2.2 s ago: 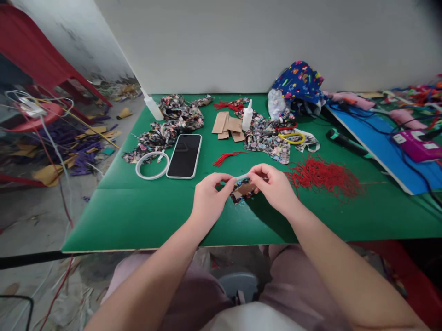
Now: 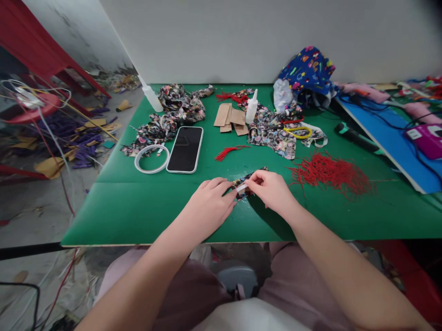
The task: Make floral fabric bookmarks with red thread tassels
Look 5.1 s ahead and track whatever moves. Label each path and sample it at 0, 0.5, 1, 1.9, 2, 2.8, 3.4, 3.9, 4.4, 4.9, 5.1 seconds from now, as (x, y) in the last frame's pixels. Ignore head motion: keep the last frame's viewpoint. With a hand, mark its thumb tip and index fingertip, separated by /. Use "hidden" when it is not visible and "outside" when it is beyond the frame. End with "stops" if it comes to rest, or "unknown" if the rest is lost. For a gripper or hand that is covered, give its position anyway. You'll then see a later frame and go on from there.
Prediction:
floral fabric-covered cardboard bookmark: (244, 187) (245, 185) (246, 184) (246, 182) (246, 182) (247, 185) (260, 190) (263, 196) (262, 195) stops
short white tape strip: (241, 188) (241, 188) (242, 188) (241, 187) (242, 187) (240, 189) (253, 198) (263, 205) stops
left hand: (235, 202)/(240, 193) (230, 195)/(234, 188) (236, 203)/(243, 195) (240, 200)/(243, 192) (240, 200)/(243, 192) (230, 195)/(241, 183) (242, 208)/(250, 201) (244, 212)/(252, 207) (259, 227)/(265, 216) (263, 228)/(265, 218) (264, 227)/(266, 216)
right hand: (247, 181)/(250, 188) (248, 182)/(251, 188) (248, 182)/(251, 188) (248, 184)/(250, 188) (248, 184)/(251, 188) (249, 184)/(251, 187) (272, 167)/(276, 174) (270, 177)/(270, 179) (261, 198)/(266, 199) (268, 202)/(269, 201) (269, 211)/(271, 207)

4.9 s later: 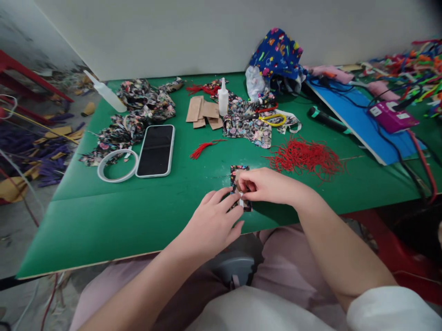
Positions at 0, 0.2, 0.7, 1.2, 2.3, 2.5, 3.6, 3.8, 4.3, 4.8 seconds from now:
floral fabric-covered cardboard bookmark: (240, 188) (240, 185) (241, 186) (241, 186) (231, 163) stops
short white tape strip: (241, 201) (241, 201) (245, 201) (243, 199) (234, 174) stops
left hand: (242, 222)/(244, 211) (243, 220)/(246, 209) (244, 225)/(244, 212) (245, 220)/(246, 204) (240, 198)/(241, 178) (240, 201)/(240, 179) (249, 204)/(242, 186) (248, 204)/(241, 189) stops
right hand: (246, 195)/(246, 193) (247, 204)/(249, 199) (244, 191)/(244, 190) (249, 163)/(249, 165) (261, 148)/(260, 153) (238, 171)/(232, 172) (234, 169)/(232, 170) (234, 172)/(234, 174) (233, 168)/(235, 171) (231, 166)/(235, 170)

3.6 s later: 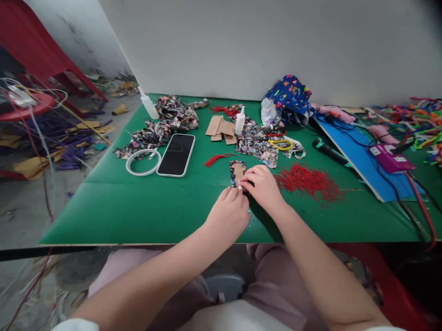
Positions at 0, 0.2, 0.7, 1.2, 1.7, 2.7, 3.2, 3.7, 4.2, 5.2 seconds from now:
right hand: (241, 181)/(239, 182) (241, 183)/(240, 185) (240, 180)/(242, 184) (239, 178)/(241, 182) (241, 180)/(244, 184) (241, 188)/(243, 191) stops

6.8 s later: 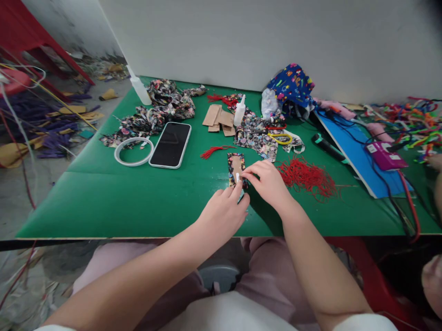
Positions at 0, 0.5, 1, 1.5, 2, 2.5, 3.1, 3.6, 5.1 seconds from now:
floral fabric-covered cardboard bookmark: (237, 172) (235, 171) (231, 186) (235, 182) (230, 186) stops
left hand: (247, 212)/(245, 199) (231, 179)/(231, 176) (229, 190)/(225, 186) (235, 194)/(240, 181) (226, 184)/(229, 174) (228, 187)/(229, 179) (223, 178)/(225, 174) (232, 190)/(228, 189) (230, 190)/(227, 190)
right hand: (244, 174)/(243, 177) (231, 186)/(236, 175) (251, 185)/(244, 185) (244, 181)/(239, 179) (249, 181)/(237, 182) (249, 181)/(238, 182) (245, 180)/(238, 180) (236, 182)/(236, 182) (236, 180)/(236, 183)

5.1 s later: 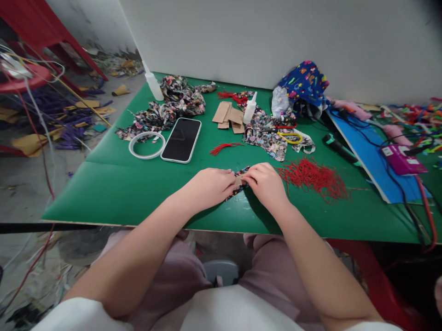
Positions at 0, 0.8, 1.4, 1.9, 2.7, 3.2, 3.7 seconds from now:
left hand: (238, 187)/(235, 186) (238, 186)/(233, 187) (238, 186)/(237, 184) (237, 186)/(234, 185) (238, 185)/(235, 185) (239, 189)/(243, 182) (239, 189)/(243, 181)

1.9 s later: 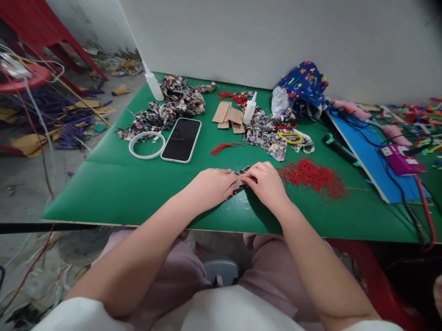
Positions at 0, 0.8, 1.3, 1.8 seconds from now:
left hand: (237, 186)/(234, 185) (238, 185)/(234, 184) (239, 189)/(243, 182) (239, 189)/(243, 181)

